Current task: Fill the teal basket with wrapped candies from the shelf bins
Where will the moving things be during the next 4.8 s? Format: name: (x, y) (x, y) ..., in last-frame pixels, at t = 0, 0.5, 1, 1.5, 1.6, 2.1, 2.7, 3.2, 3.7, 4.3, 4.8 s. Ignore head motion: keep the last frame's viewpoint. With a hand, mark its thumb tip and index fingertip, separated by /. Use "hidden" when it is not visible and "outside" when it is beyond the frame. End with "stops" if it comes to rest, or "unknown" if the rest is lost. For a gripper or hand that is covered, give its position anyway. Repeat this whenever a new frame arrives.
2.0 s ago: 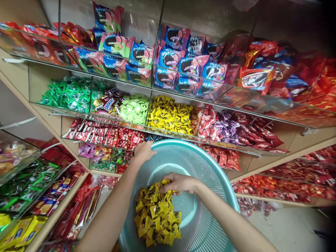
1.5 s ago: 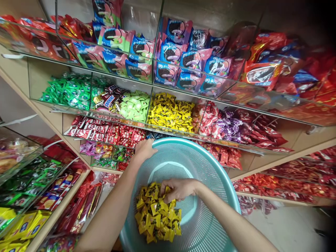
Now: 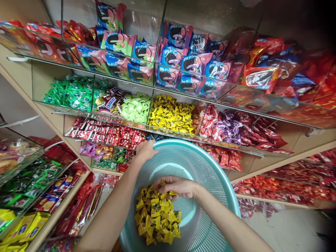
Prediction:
pile of yellow wrapped candies: (157, 216) (157, 216) (157, 215) (157, 216) (156, 216) (156, 217) (156, 219) (158, 221) stops
right hand: (159, 193)/(154, 190) (163, 196)/(161, 190) (161, 194)/(158, 191) (163, 186)/(162, 182) (165, 180)/(164, 180) (165, 191)/(160, 184) (162, 191)/(162, 188) (166, 186)/(158, 175) (161, 196)/(154, 189) (152, 218)/(147, 201) (162, 188)/(155, 179)

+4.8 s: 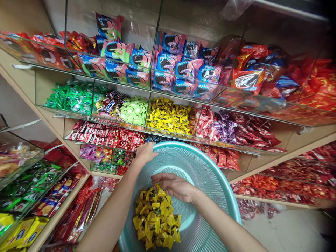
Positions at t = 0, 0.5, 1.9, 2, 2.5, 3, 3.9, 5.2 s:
teal plastic basket: (180, 202) (179, 201) (182, 192) (181, 192) (181, 191) (180, 190) (180, 190) (180, 187)
pile of yellow wrapped candies: (156, 219) (155, 220) (154, 208) (154, 207) (153, 205) (153, 205) (153, 203) (153, 201)
right hand: (160, 187)/(153, 179) (157, 207)/(148, 192) (163, 127)/(176, 119) (163, 129)/(176, 118) (167, 133)/(177, 120) (167, 133)/(176, 123) (169, 125)/(176, 117) (168, 128)/(178, 118)

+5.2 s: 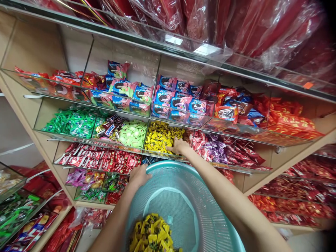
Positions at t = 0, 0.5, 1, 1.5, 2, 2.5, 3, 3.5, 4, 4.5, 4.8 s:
teal plastic basket: (181, 216) (180, 216) (176, 212) (176, 213) (179, 218) (182, 232) stops
pile of yellow wrapped candies: (152, 237) (152, 236) (152, 231) (152, 231) (153, 238) outside outside outside outside outside outside
handful of yellow wrapped candies: hidden (177, 137) (177, 136) (176, 138) (180, 136) (155, 218) hidden hidden hidden hidden hidden
right hand: (166, 150)/(175, 140) (175, 136)/(177, 135) (177, 130)/(177, 131) (171, 134)/(173, 134) (176, 132)/(178, 132) (149, 229)/(150, 220) (151, 224)/(150, 220) (153, 232)/(150, 226) outside/(141, 247) (151, 235)/(149, 242) outside

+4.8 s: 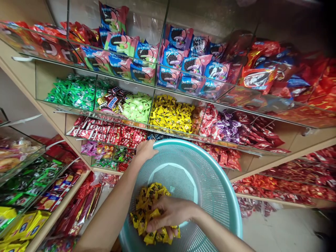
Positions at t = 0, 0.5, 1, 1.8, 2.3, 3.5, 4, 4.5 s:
teal plastic basket: (181, 198) (181, 199) (180, 199) (181, 192) (181, 187) (180, 173) (181, 178) (183, 194)
pile of yellow wrapped candies: (152, 215) (151, 216) (154, 221) (150, 211) (155, 200) (158, 184) (157, 189) (157, 209)
handful of yellow wrapped candies: hidden hidden hidden hidden hidden (180, 113) (183, 113) (172, 155)
right hand: (149, 235)/(153, 234) (148, 217)/(150, 239) (160, 199)/(147, 190) (146, 218)/(143, 204) (165, 121)/(179, 117) (178, 116)/(178, 115) (176, 111)/(177, 109) (169, 156)/(163, 154)

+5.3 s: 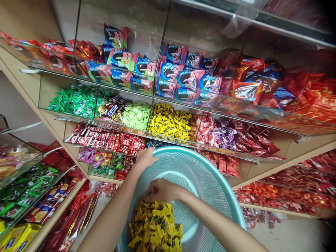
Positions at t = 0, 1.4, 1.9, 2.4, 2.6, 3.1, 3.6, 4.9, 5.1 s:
teal plastic basket: (181, 207) (183, 202) (182, 204) (182, 204) (182, 204) (182, 191) stops
pile of yellow wrapped candies: (155, 227) (156, 222) (157, 224) (156, 221) (156, 222) (142, 215) (149, 203) (155, 208) (154, 208)
right hand: (147, 202)/(148, 198) (158, 203)/(152, 195) (156, 206)/(149, 196) (163, 173)/(155, 183) (163, 178)/(154, 182) (147, 219)/(139, 204) (139, 229)/(134, 217) (152, 186)/(147, 181) (165, 130)/(166, 126)

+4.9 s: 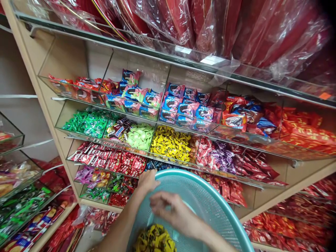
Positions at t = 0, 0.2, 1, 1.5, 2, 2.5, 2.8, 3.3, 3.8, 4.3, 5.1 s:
teal plastic basket: (186, 220) (184, 220) (182, 221) (182, 220) (181, 220) (182, 222) (182, 222) (182, 224) (182, 223) (183, 225) (183, 227)
handful of yellow wrapped candies: hidden hidden hidden hidden hidden hidden hidden (171, 143) (179, 138) (180, 137) (177, 139)
right hand: (154, 210)/(149, 204) (167, 151)/(168, 147) (165, 152)/(170, 146) (159, 151)/(166, 142) (161, 155)/(162, 144) (165, 157)/(164, 146) (164, 158)/(165, 147) (165, 148)/(167, 143) (179, 134)/(177, 131) (182, 134)/(180, 129) (178, 133)/(177, 133)

